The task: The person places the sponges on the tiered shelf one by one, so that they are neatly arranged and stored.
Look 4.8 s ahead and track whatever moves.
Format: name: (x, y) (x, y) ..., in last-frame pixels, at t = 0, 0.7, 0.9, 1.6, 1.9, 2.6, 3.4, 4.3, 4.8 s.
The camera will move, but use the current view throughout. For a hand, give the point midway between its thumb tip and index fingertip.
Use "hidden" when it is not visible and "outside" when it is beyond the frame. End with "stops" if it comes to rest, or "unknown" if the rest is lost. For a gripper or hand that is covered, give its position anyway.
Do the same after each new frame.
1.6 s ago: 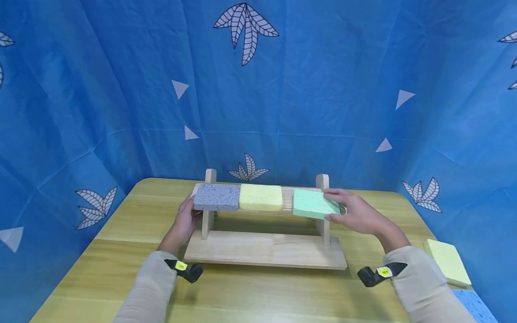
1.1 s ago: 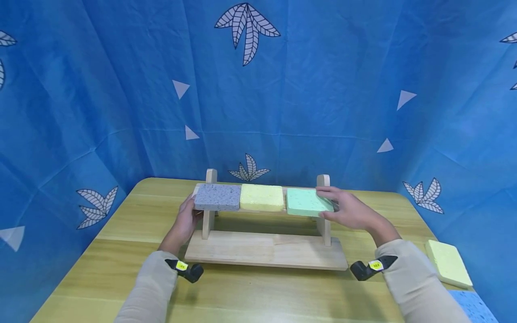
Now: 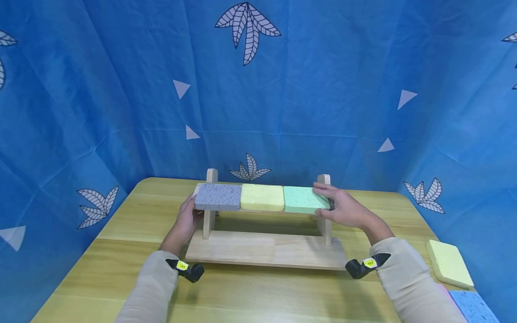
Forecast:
pale yellow sponge: (450, 263) (450, 263) (450, 263) (450, 263) (450, 263) (450, 263) hidden (441, 258) (427, 254)
right hand: (314, 199) (331, 199) (341, 199) (371, 210) (384, 215) (413, 234) unknown

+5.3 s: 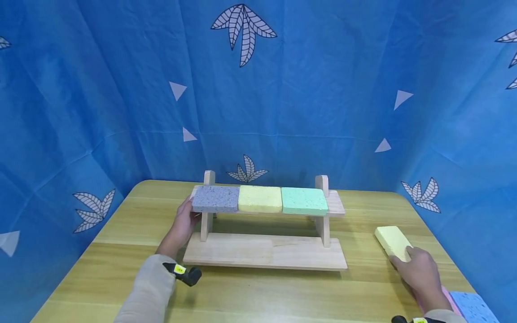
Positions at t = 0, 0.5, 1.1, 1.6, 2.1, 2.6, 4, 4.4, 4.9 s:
pale yellow sponge: (396, 245) (386, 242) (356, 250) (327, 258) (301, 257) (280, 255) (220, 254) (213, 252) (210, 252)
right hand: (401, 250) (393, 248) (363, 258) (335, 263) (310, 260) (289, 258) (231, 254) (225, 253) (221, 252)

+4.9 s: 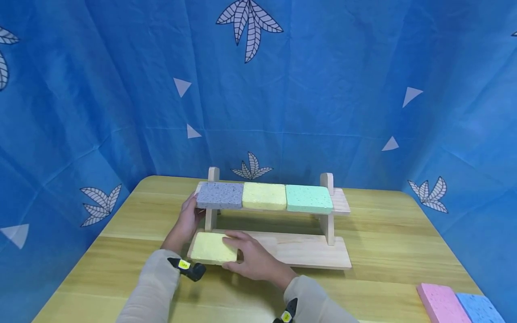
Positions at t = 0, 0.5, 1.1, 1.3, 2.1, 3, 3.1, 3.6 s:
right hand: (225, 249) (225, 250) (233, 247) (241, 246) (273, 249) (314, 258) (319, 259) (357, 267)

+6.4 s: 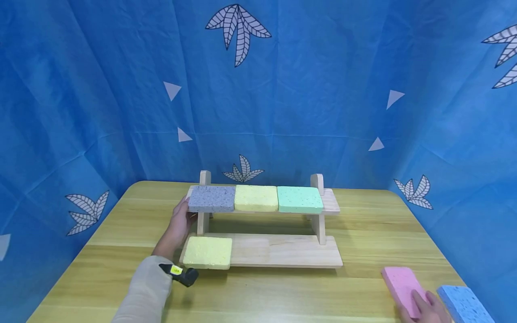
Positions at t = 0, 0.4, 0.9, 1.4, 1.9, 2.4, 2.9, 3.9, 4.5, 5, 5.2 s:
pink sponge: (407, 292) (396, 288) (379, 275) (342, 269) (319, 266) (297, 258) (282, 255) (255, 251) stops
right hand: (408, 297) (400, 293) (384, 280) (348, 275) (324, 269) (305, 261) (289, 257) (262, 252) (261, 251) (266, 251) (272, 250)

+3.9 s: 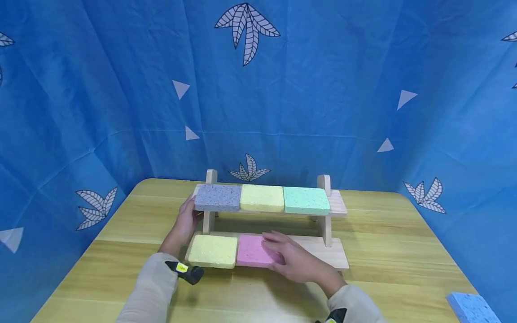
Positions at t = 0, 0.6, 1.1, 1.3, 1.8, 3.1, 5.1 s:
right hand: (267, 252) (266, 251) (271, 251) (277, 251) (297, 256) (381, 263) unknown

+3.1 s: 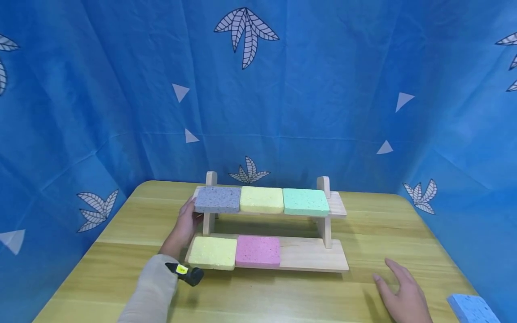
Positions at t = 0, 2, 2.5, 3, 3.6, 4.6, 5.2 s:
blue speckled sponge: (474, 310) hidden hidden (436, 296) (387, 277) (328, 257) (314, 254)

